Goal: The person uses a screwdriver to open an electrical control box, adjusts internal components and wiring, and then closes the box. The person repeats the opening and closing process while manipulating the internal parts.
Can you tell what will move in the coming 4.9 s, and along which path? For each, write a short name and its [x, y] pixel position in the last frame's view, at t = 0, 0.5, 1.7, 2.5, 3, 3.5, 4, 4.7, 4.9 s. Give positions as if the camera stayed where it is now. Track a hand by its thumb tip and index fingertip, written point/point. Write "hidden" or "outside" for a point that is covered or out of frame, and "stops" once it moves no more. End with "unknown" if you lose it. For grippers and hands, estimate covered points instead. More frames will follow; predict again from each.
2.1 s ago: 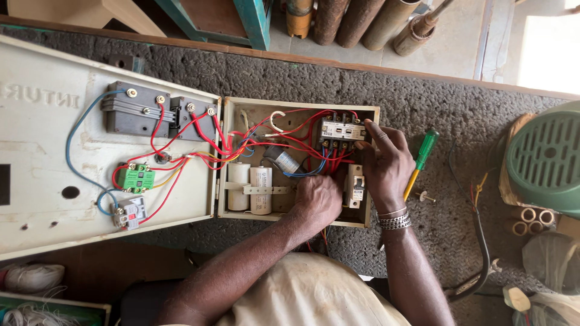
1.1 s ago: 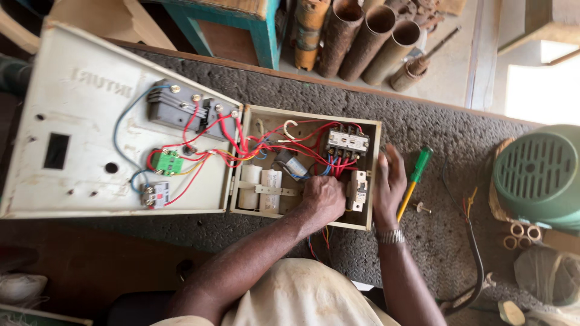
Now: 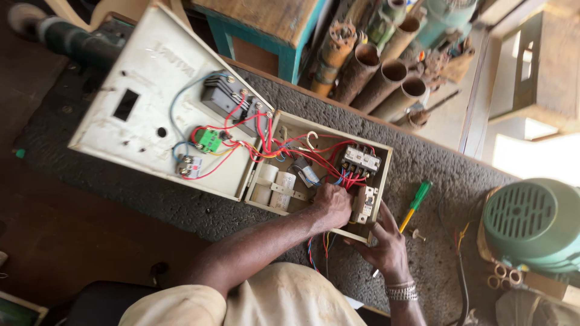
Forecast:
cream metal electrical control box with hinged lid: [304, 174] [306, 176] [331, 195] [330, 192] [327, 197] [311, 194] [342, 202] [335, 192] [315, 184]
left hand: [341, 211]/[337, 207] [346, 212]/[342, 208] [336, 229]/[344, 222] [311, 226]/[328, 213] [298, 239]/[319, 218] [268, 210]/[283, 202] [304, 207]/[310, 193] [318, 214]/[330, 199] [285, 146]/[327, 176]
right hand: [350, 240]/[363, 219] [364, 246]/[371, 240] [342, 293]/[359, 284] [431, 233]/[405, 170] [402, 254]/[420, 200] [403, 312]/[421, 203] outside/[422, 208] [402, 313]/[407, 205] [377, 306]/[399, 195]

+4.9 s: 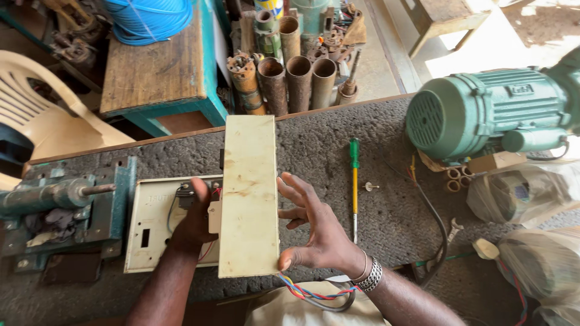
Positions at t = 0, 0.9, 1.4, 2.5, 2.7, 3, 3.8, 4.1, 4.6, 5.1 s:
cream metal electrical control box with hinged lid: [245, 199] [188, 212] [203, 205] [217, 202] [217, 202] [217, 202] [218, 205] [218, 206] [220, 206] [223, 204]
yellow screwdriver with green handle: [354, 189] [354, 189] [354, 189] [323, 193] [321, 200] [323, 198] [329, 199] [331, 199] [336, 197] [338, 198]
left hand: [196, 186]/[251, 188] [158, 233]/[214, 206] [163, 228]/[211, 204] [179, 223]/[220, 213] [182, 226]/[221, 214] [183, 226]/[222, 213] [182, 231]/[224, 210] [182, 233]/[225, 215] [185, 234]/[226, 213] [186, 230]/[220, 208]
right hand: [286, 267]/[290, 173] [208, 272]/[231, 189] [366, 166]/[343, 147] [370, 222]/[347, 191] [369, 224]/[345, 195] [371, 224]/[346, 193] [378, 229]/[356, 195] [384, 228]/[361, 195] [390, 227]/[369, 197] [388, 225]/[369, 196]

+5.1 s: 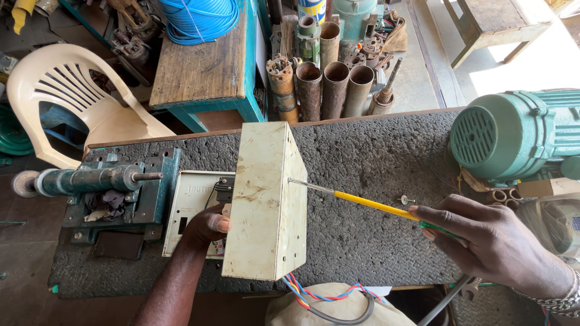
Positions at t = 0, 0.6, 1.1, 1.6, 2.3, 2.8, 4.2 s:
cream metal electrical control box with hinged lid: [259, 201] [259, 203] [258, 208] [259, 206] [257, 211] [261, 211] [267, 214]
left hand: [224, 223]/[255, 204] [222, 223]/[261, 210] [225, 226]/[265, 209] [225, 222]/[266, 212] [225, 230]/[265, 212] [228, 229]/[263, 217] [245, 238]/[253, 232]
right hand: [434, 241]/[415, 209] [436, 233]/[415, 203] [437, 213]/[423, 191] [441, 205]/[424, 191] [435, 229]/[428, 203] [437, 232]/[422, 206] [440, 233]/[441, 214]

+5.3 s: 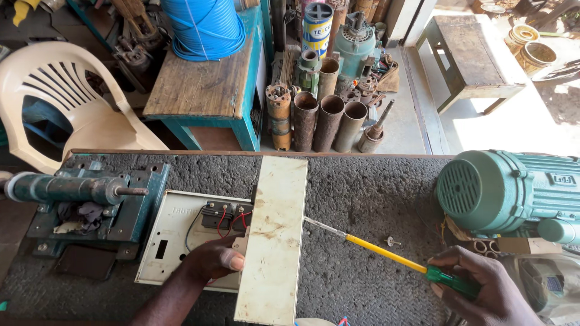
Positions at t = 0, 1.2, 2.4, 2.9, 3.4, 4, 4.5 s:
cream metal electrical control box with hinged lid: [266, 239] [264, 235] [249, 240] [254, 239] stops
yellow screwdriver with green handle: [392, 256] [379, 234] [361, 201] [367, 198] [364, 200] [364, 208] [361, 204]
left hand: [234, 262]/[268, 241] [247, 275]/[276, 238] [224, 284]/[249, 251] [223, 283]/[243, 253] [225, 281]/[244, 251] [223, 286]/[242, 255] [223, 289]/[249, 257]
right hand: [433, 289]/[431, 267] [420, 253]/[415, 231] [403, 210]/[403, 190] [408, 205]/[413, 188] [405, 206]/[399, 194] [404, 207]/[394, 213] [406, 209]/[392, 197]

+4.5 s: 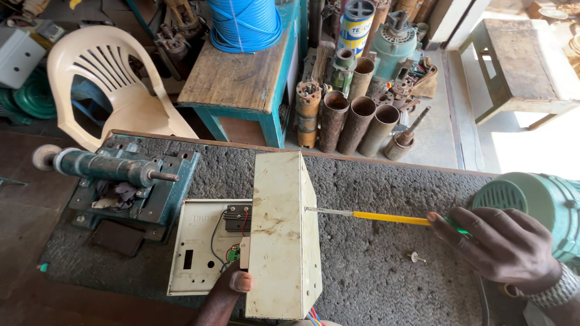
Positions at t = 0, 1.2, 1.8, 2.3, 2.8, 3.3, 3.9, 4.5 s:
cream metal electrical control box with hinged lid: [275, 235] [279, 239] [291, 228] [331, 228] [354, 231] [371, 243] [364, 247] [363, 245]
yellow screwdriver with green handle: [397, 219] [392, 222] [414, 240] [428, 281] [394, 271] stops
left hand: [241, 284]/[267, 255] [247, 280]/[275, 253] [272, 280]/[305, 238] [374, 272]/[388, 247] [408, 277]/[410, 251] [379, 213]/[385, 188] [379, 213]/[380, 187] [374, 208]/[378, 188]
right hand: [446, 232]/[433, 218] [447, 234]/[426, 216] [453, 253]/[442, 253] [427, 277]/[436, 258] [431, 263]/[441, 216] [442, 258]/[437, 226] [440, 257]/[437, 229] [440, 252]/[435, 226]

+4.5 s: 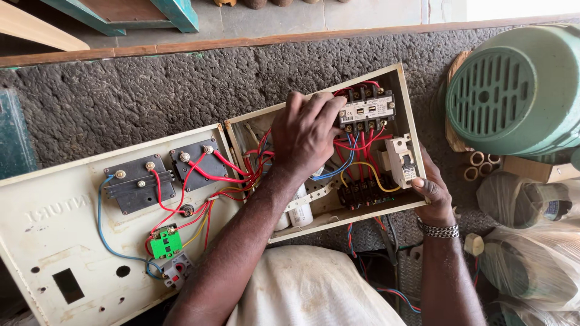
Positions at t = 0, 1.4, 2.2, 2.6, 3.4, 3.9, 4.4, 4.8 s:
cream metal electrical control box with hinged lid: [317, 163] [318, 174] [305, 171] [305, 175] [229, 191] [229, 203] stops
left hand: [332, 126]/[339, 99] [323, 158]/[320, 122] [320, 159]/[317, 117] [57, 244]/[15, 236] unknown
right hand: [415, 182]/[406, 137] [413, 241]/[425, 159] [407, 222]/[396, 156] [421, 195]/[401, 158] [321, 219]/[319, 178] [330, 218]/[335, 193] [327, 222]/[335, 193] [324, 218]/[332, 185]

